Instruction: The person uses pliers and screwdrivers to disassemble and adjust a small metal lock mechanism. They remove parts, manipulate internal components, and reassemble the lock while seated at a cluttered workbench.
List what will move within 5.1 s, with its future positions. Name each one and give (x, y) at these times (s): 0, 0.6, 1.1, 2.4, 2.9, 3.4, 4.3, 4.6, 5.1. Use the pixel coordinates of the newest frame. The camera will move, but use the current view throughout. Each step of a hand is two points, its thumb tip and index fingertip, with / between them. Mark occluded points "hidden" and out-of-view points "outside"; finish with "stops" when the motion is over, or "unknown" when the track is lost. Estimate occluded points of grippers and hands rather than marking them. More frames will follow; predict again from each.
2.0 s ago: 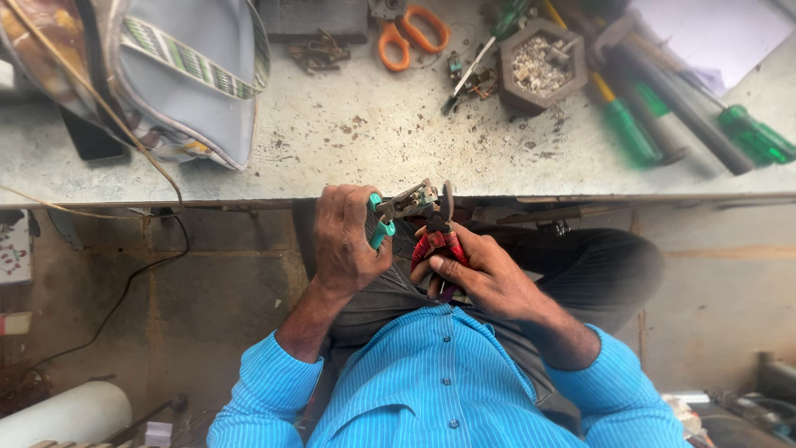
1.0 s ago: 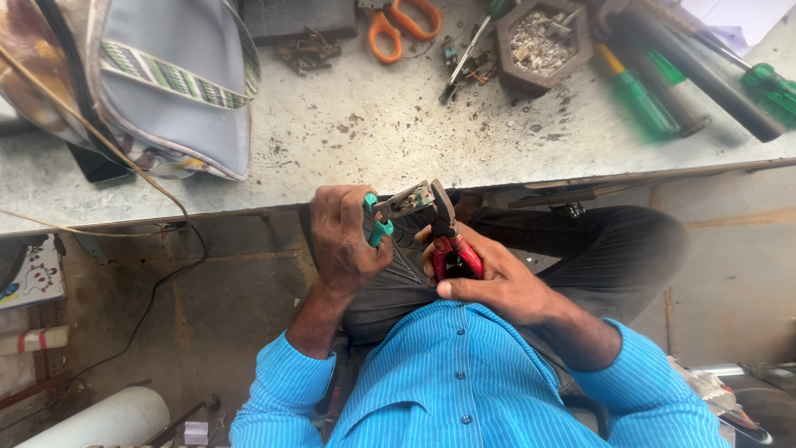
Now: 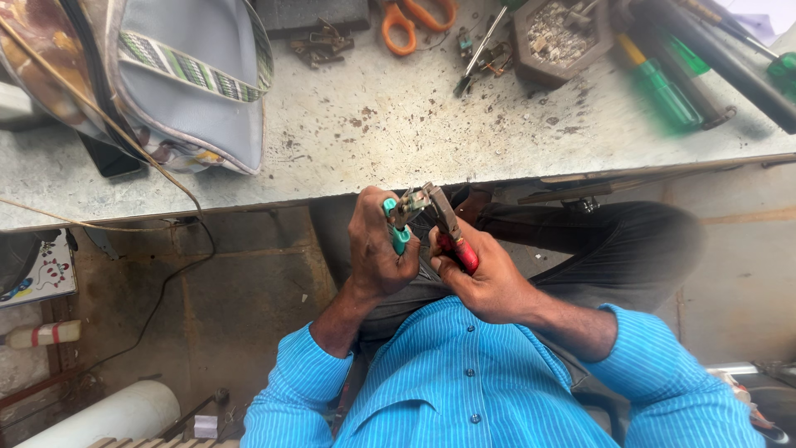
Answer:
teal-handled needle-nose pliers: (398, 221) (413, 230) (409, 259) (438, 134) (432, 99) (432, 115) (425, 140) (440, 143) (436, 126)
red-handled combination pliers: (453, 236) (459, 212) (469, 207) (519, 66) (502, 132) (530, 170) (523, 180) (522, 168) (498, 129)
small metal lock mechanism: (419, 199) (415, 192) (414, 207) (463, 47) (475, 48) (491, 96) (493, 142) (491, 129) (469, 78)
left hand: (408, 230)/(399, 205) (427, 246)/(420, 216) (429, 303)/(425, 271) (451, 200)/(455, 159) (426, 130)/(414, 90) (415, 123)/(411, 91) (411, 129)/(408, 110) (438, 143)/(427, 124) (458, 140)/(428, 114)
right hand: (435, 263)/(436, 258) (450, 211)/(451, 205) (470, 196)/(475, 185) (518, 71)/(515, 12) (491, 165)/(472, 123) (520, 197)/(488, 167) (502, 223)/(475, 196) (483, 209)/(490, 209) (460, 169)/(468, 159)

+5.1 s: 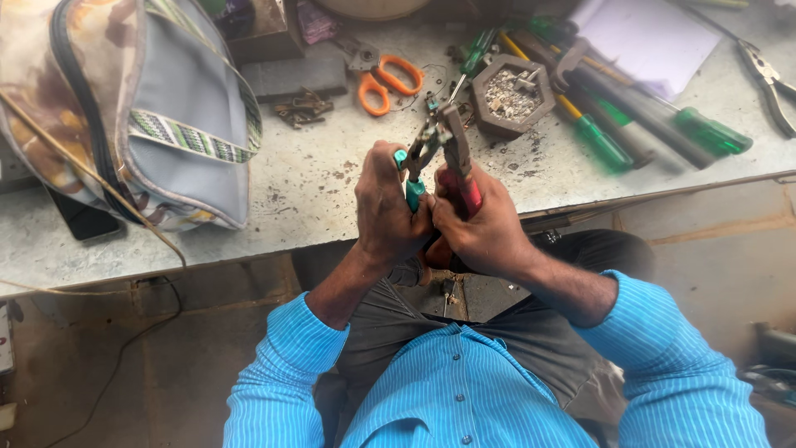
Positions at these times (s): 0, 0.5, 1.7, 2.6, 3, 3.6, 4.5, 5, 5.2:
teal-handled needle-nose pliers: (413, 168) (391, 186) (405, 198) (409, 178) (400, 166) (382, 176) stops
red-handled combination pliers: (463, 168) (434, 137) (458, 128) (472, 154) (465, 171) (463, 194) (472, 183) (464, 181) (461, 184)
small metal lock mechanism: (437, 129) (397, 117) (417, 136) (414, 129) (427, 132) (425, 160) (430, 157) (422, 155) (421, 158)
left hand: (432, 178)/(406, 158) (420, 222)/(414, 193) (415, 257)/(430, 226) (429, 218)/(419, 191) (400, 197)/(391, 165) (385, 199)/(374, 161) (377, 197)/(371, 155) (383, 186)/(369, 154) (376, 187)/(367, 160)
right hand: (435, 202)/(441, 193) (429, 142)/(432, 136) (477, 119)/(457, 86) (460, 167)/(451, 158) (455, 188)/(436, 170) (452, 213)/(454, 219) (465, 203)/(467, 204) (456, 200)/(459, 201) (452, 202)/(456, 203)

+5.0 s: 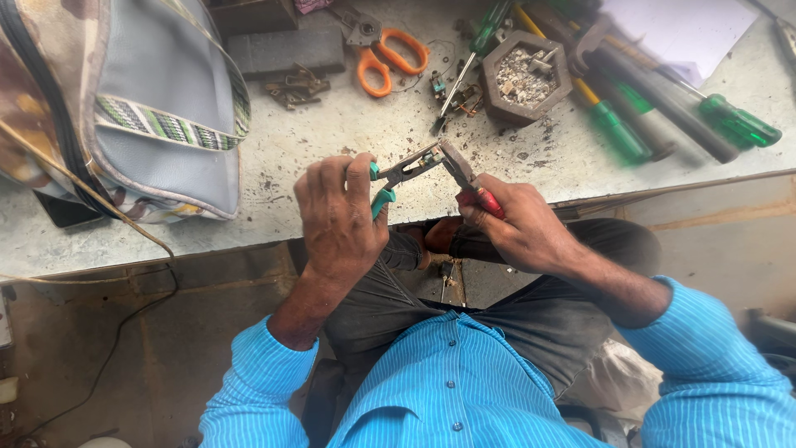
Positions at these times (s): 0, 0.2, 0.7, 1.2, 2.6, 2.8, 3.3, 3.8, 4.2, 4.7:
teal-handled needle-nose pliers: (386, 182) (384, 185) (393, 184) (410, 159) (460, 176) stops
red-handled combination pliers: (475, 187) (471, 189) (476, 192) (545, 168) (734, 233) (743, 231) (705, 223) (676, 214) (663, 218) (647, 218)
small metal lock mechanism: (429, 157) (427, 159) (433, 157) (523, 111) (749, 152) (768, 142) (725, 141) (687, 133) (668, 144) (644, 149)
green screwdriver with bare steel shaft: (474, 53) (474, 53) (474, 53) (474, 53) (474, 53) (454, 61) (474, 102) (482, 135) (479, 131) (481, 124)
left hand: (384, 190)/(369, 156) (376, 190)/(366, 162) (389, 202)/(373, 169) (412, 181)/(396, 140) (544, 20)/(545, 6) (525, 36)/(524, 23) (587, 138)/(520, 124) (562, 147)/(528, 131) (554, 134)/(521, 115) (537, 99)/(528, 103)
right hand: (465, 208)/(468, 207) (461, 210)/(465, 209) (464, 214)/(466, 210) (528, 182)/(524, 188) (733, 239)/(688, 237) (758, 238)/(706, 244) (723, 231)/(675, 244) (691, 220)/(644, 232) (672, 226)/(630, 233) (646, 221)/(611, 226)

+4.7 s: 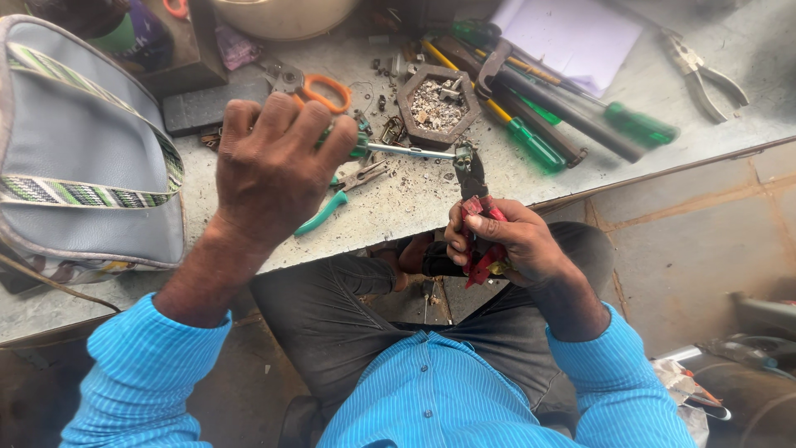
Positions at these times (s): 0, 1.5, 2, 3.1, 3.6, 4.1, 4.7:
red-handled combination pliers: (479, 214) (447, 211) (437, 218) (602, 208) (697, 229) (705, 233) (659, 227)
small metal lock mechanism: (464, 154) (427, 150) (417, 154) (632, 136) (743, 161) (742, 169) (699, 163)
green screwdriver with bare steel shaft: (371, 146) (377, 205) (345, 196) (359, 150) stops
hammer with dark metal handle: (556, 106) (556, 106) (556, 106) (556, 106) (584, 117) (605, 139) (584, 124)
left hand: (343, 124)/(335, 129) (369, 226)/(362, 242) (349, 215)/(328, 205) (465, 117)/(462, 93) (584, 89)/(584, 86) (620, 126)/(610, 107) (624, 81)/(619, 85)
right hand: (474, 217)/(455, 225) (434, 225)/(426, 233) (432, 226)/(426, 240) (599, 208)/(579, 215) (695, 232)/(667, 233) (702, 236)/(677, 237) (656, 229)/(637, 228)

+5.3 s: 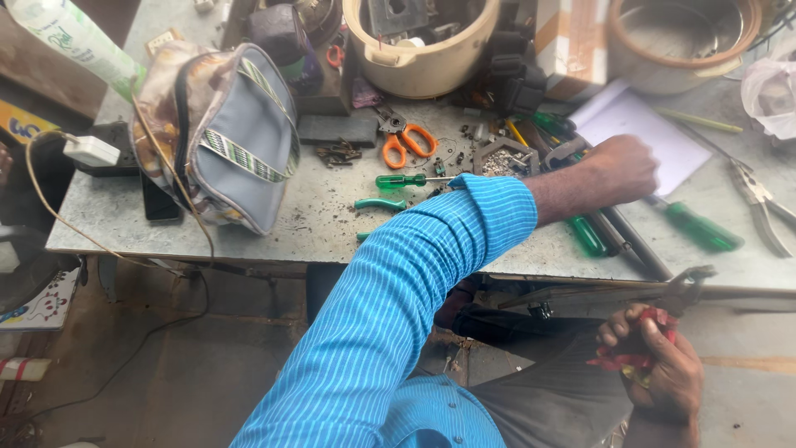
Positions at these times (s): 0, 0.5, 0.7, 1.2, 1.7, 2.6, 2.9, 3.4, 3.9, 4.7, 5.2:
red-handled combination pliers: (653, 321) (654, 316) (645, 311) (643, 319) (638, 316) (657, 317) (659, 316) (634, 314) (630, 314) (643, 321) (657, 327)
small metal lock mechanism: (700, 273) (693, 270) (686, 265) (683, 273) (677, 270) (698, 269) (696, 269) (671, 266) (664, 265) (685, 274) (699, 282)
left hand: (628, 185)/(624, 181) (633, 176)/(628, 178) (631, 172)/(626, 175) (630, 170)/(616, 172) (621, 171)/(614, 167) (607, 144)/(606, 144) (574, 101)/(570, 93) (555, 152)/(572, 123) (567, 167)/(570, 145) (614, 166)/(600, 160) (627, 165)/(614, 159)
right hand: (649, 319)/(631, 316) (645, 315)/(627, 314) (640, 311)/(622, 307) (635, 314)/(617, 313) (625, 300)/(599, 303) (654, 317)/(633, 313) (654, 317)/(634, 313) (629, 313)/(610, 309) (629, 312)/(609, 308) (639, 322)/(620, 316) (653, 328)/(633, 322)

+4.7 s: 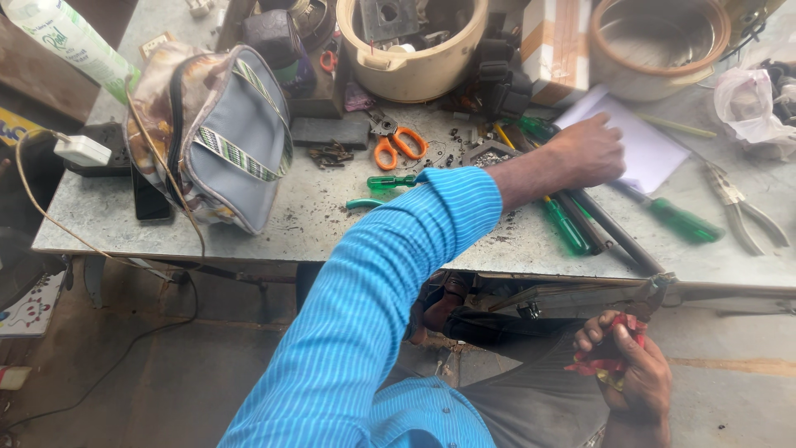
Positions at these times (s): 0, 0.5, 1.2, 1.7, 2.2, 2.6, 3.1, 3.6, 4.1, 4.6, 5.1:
red-handled combination pliers: (626, 326) (639, 332) (648, 347) (666, 352) (668, 352) (657, 352) (652, 261) (517, 221) (477, 217) stops
small metal lock mechanism: (664, 280) (678, 288) (684, 301) (704, 307) (707, 306) (694, 305) (736, 219) (564, 176) (470, 185) (461, 188) (446, 198)
small green screwdriver with yellow collar: hidden hidden hidden hidden hidden (689, 158) (531, 229) (432, 247) (399, 225) (414, 227) (407, 235)
left hand: (597, 176)/(584, 171) (609, 176)/(597, 170) (630, 188)/(626, 194) (617, 154)/(629, 158) (627, 173)/(611, 175) (699, 141)/(699, 143) (493, 223)/(488, 211) (432, 258)/(442, 240) (394, 231)/(408, 228) (409, 232)/(425, 236) (398, 240)/(420, 251)
right hand: (622, 326)/(604, 321) (635, 333)/(617, 327) (645, 346)/(626, 341) (661, 352)/(639, 345) (665, 350)/(643, 345) (654, 351)/(632, 346) (616, 253)/(612, 250) (478, 224)/(486, 219) (460, 212)/(463, 211) (468, 206)/(472, 199) (493, 213)/(489, 204)

